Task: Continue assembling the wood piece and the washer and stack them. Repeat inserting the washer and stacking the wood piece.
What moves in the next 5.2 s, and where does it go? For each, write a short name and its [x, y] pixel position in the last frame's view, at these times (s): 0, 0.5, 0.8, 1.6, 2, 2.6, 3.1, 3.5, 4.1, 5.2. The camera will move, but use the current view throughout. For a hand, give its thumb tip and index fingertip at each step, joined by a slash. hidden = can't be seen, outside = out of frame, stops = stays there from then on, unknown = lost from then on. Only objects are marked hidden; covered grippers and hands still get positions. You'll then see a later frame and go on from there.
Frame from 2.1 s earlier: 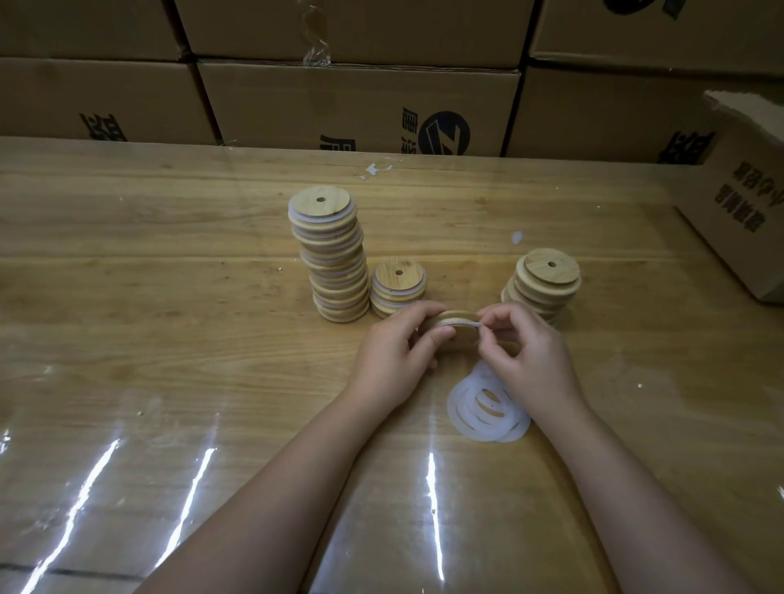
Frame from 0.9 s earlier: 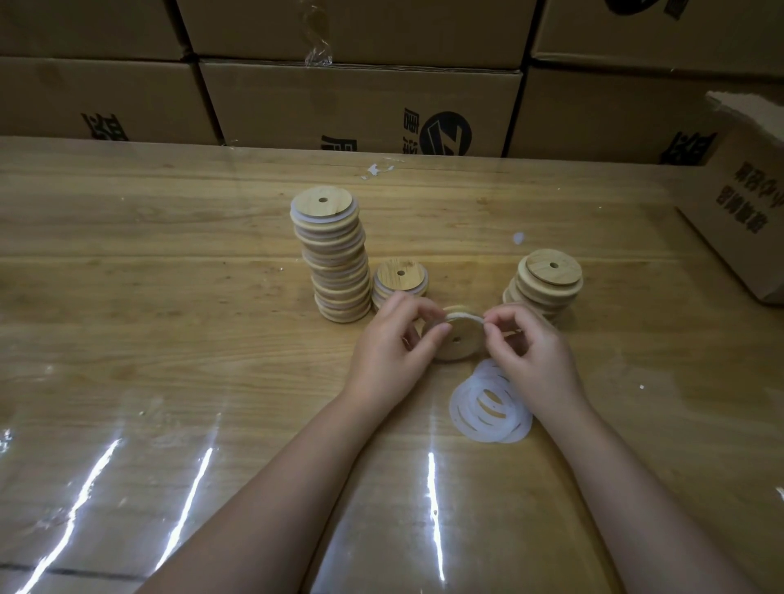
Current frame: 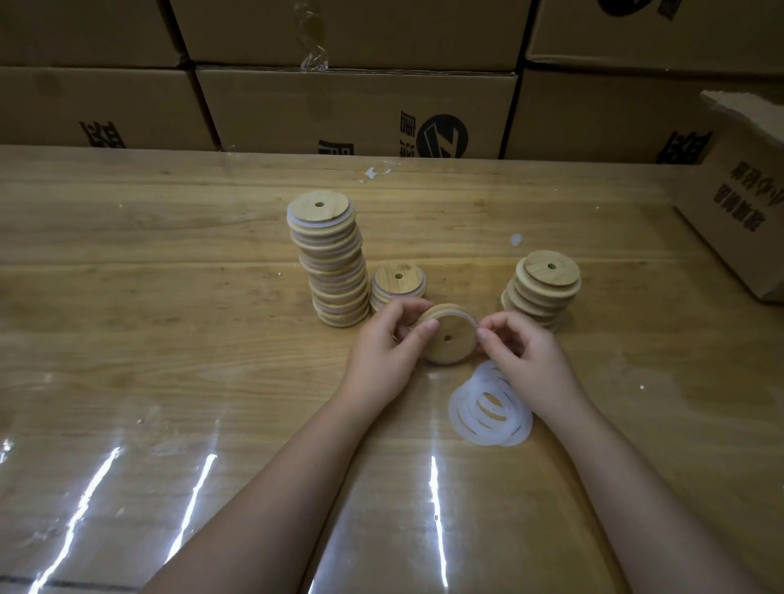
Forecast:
round wooden lid: [447, 334] [449, 347] [450, 345] [406, 279] [445, 306] [453, 308] [397, 277] [399, 270] stops
translucent white washer ring: [448, 336] [450, 348] [451, 347] [405, 279] [447, 308] [454, 308] [397, 279] [399, 273] stops
left hand: [433, 320]/[434, 310] [439, 323]/[438, 323] [439, 320]/[440, 320] [394, 295]/[384, 296] [409, 309]/[401, 306] [445, 320]/[434, 325] [401, 285]/[411, 295] [417, 290]/[406, 288] [430, 289]/[423, 267] [543, 284]/[564, 254]
right hand: [478, 333]/[474, 335] [475, 334]/[473, 342] [474, 336]/[475, 340] [472, 342]/[465, 333] [462, 353]/[449, 323] [466, 348]/[455, 345] [466, 349]/[455, 346] [465, 349]/[455, 346] [465, 348]/[456, 349] [470, 348]/[482, 368]

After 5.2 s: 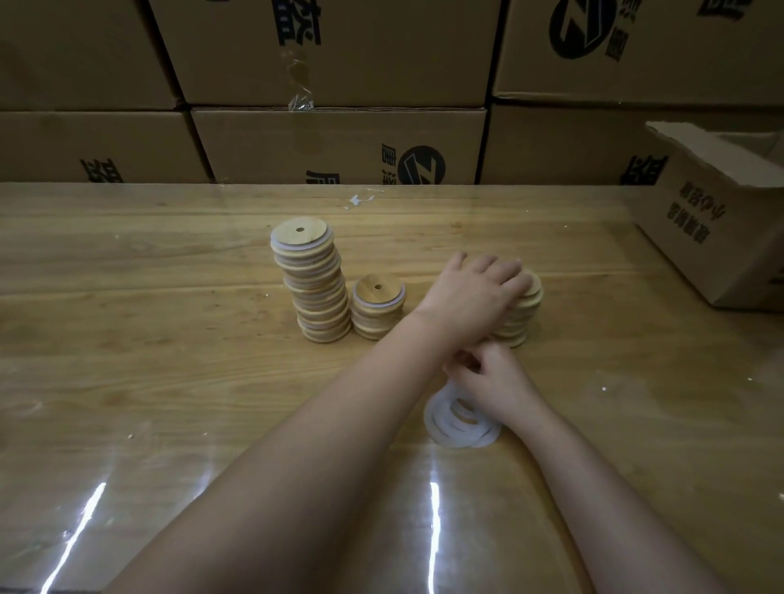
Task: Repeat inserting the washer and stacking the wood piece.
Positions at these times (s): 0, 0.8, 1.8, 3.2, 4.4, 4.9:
round wooden lid: [524, 287] [455, 325] [417, 317] [419, 315] [444, 345] [439, 344]
translucent white washer ring: hidden hidden hidden [441, 372] [446, 352] [443, 352]
left hand: [508, 296]/[527, 268] [437, 344]/[446, 314] [411, 330]/[408, 320] [411, 333]/[407, 310] [430, 341]/[422, 340] [419, 333]/[416, 338]
right hand: [445, 358]/[455, 376] [473, 325]/[454, 313] [459, 349]/[446, 317] [456, 353]/[448, 349] [462, 335]/[464, 335] [461, 334]/[462, 336]

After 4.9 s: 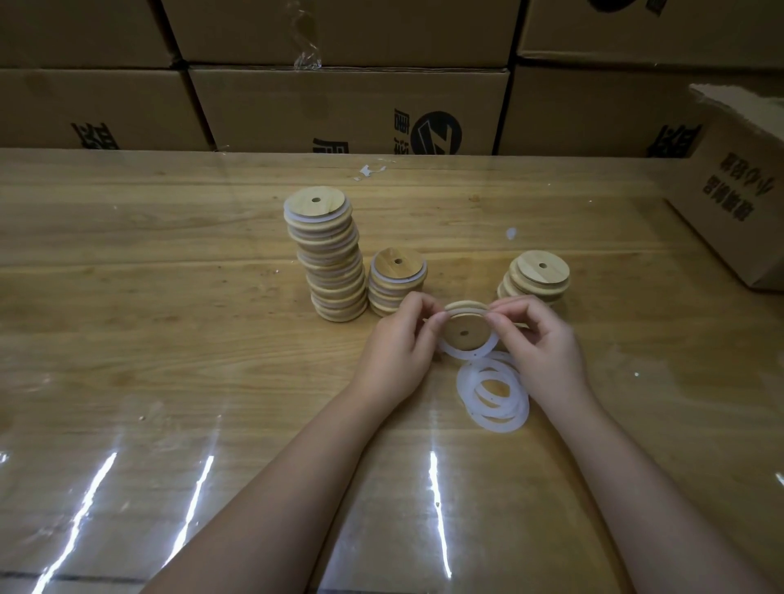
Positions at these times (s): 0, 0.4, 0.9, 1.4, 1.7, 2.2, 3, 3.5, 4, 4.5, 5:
left hand: [443, 314]/[439, 318] [436, 310]/[435, 315] [435, 309]/[436, 317] [427, 307]/[430, 314] [436, 318]/[443, 289] [447, 314]/[441, 298] [460, 336]/[462, 311] [458, 324]/[454, 308] [452, 320]/[448, 302] [452, 321]/[448, 302] [459, 324]/[452, 306]
right hand: [487, 316]/[490, 317] [488, 317]/[487, 317] [490, 319]/[488, 317] [484, 328]/[485, 330] [482, 330]/[483, 331] [478, 329]/[478, 328] [483, 328]/[481, 327] stops

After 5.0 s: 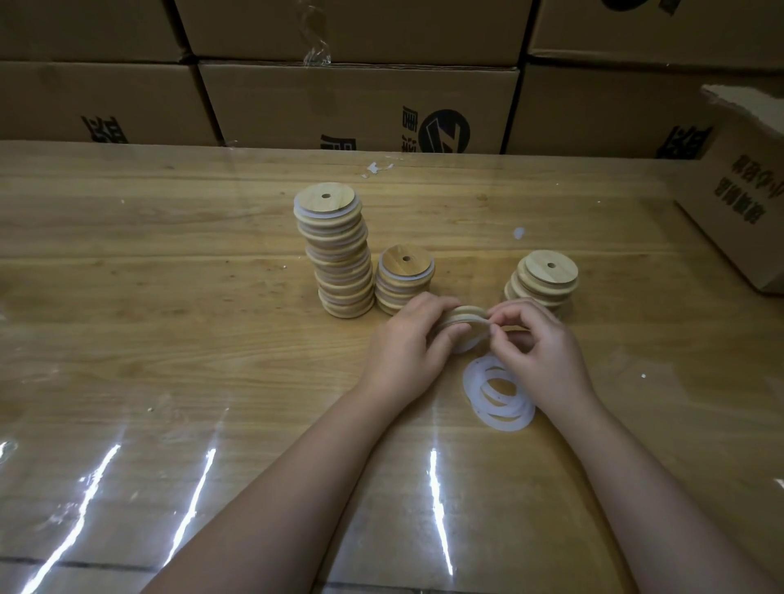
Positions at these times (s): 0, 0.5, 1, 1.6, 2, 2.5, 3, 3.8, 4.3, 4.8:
left hand: [466, 323]/[460, 305] [455, 314]/[452, 299] [468, 335]/[456, 316] [470, 328]/[454, 319] [470, 323]/[460, 315] [473, 323]/[465, 309] [471, 324]/[458, 315] [465, 322]/[459, 310] stops

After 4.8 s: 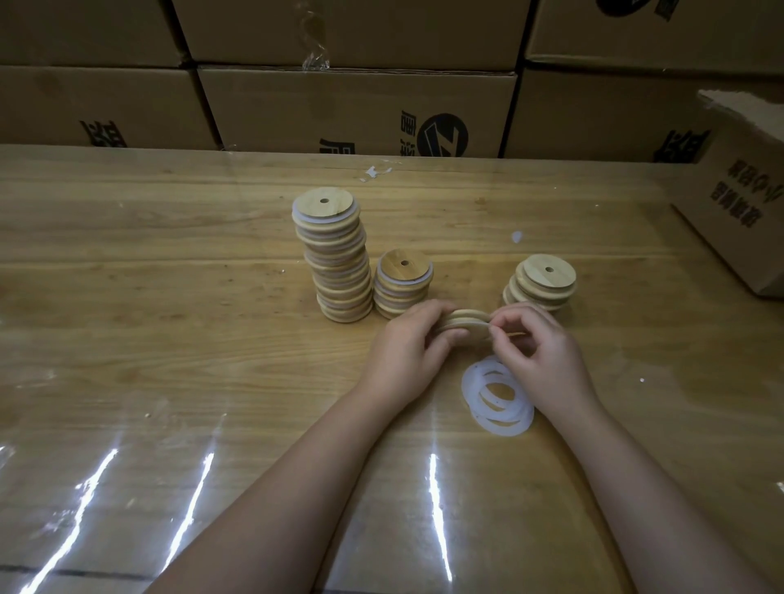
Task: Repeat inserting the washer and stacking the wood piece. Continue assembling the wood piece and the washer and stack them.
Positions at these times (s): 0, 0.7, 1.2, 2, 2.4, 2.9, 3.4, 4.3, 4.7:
round wooden lid: [464, 325] [461, 331] [447, 307] [472, 318] [459, 303] [410, 268] [402, 253] stops
translucent white washer ring: [467, 327] [463, 334] [449, 308] [472, 316] [459, 305] [410, 270] [402, 256] stops
left hand: [463, 329]/[457, 311] [466, 327]/[460, 315] [431, 300]/[434, 295] [460, 317]/[459, 318] [449, 321]/[446, 280] [414, 285]/[388, 253] [414, 292]/[373, 253] [448, 317]/[461, 317] [460, 329]/[473, 332]
right hand: [493, 330]/[490, 330] [493, 329]/[488, 329] [484, 330]/[485, 313] [507, 313]/[494, 317] [487, 326]/[486, 292] [482, 328]/[479, 300] [481, 334]/[468, 325] [534, 319]/[539, 275] [539, 315]/[536, 280]

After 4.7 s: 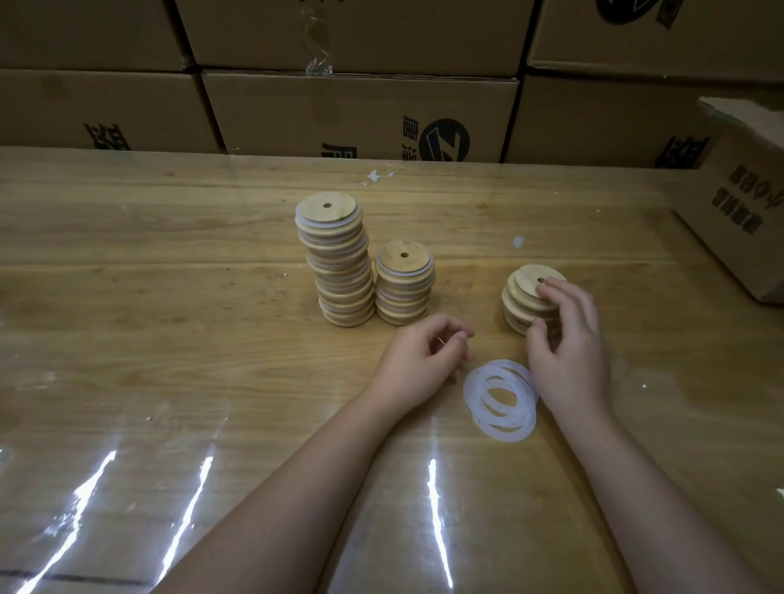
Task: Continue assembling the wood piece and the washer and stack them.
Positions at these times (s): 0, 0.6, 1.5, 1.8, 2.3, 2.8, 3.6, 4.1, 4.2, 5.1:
round wooden lid: [538, 284] [536, 286] [485, 333] [475, 335] [445, 305] [461, 318] [475, 338] stops
translucent white washer ring: hidden hidden [493, 393] [493, 393] [490, 393] [466, 369] [476, 346] stops
left hand: [462, 334]/[475, 337] [461, 332]/[472, 336] [467, 337]/[466, 306] [474, 342]/[469, 305] [441, 303]/[435, 308] [457, 324]/[460, 307] [476, 326]/[470, 321] [466, 326]/[460, 322] [465, 324]/[460, 320] [461, 322]/[459, 323]
right hand: [541, 320]/[538, 285] [554, 315]/[546, 286] [476, 343]/[476, 322] [491, 326]/[486, 314] [469, 379]/[468, 372] [476, 348]/[478, 344] [488, 331]/[493, 333] [495, 327]/[496, 327] stops

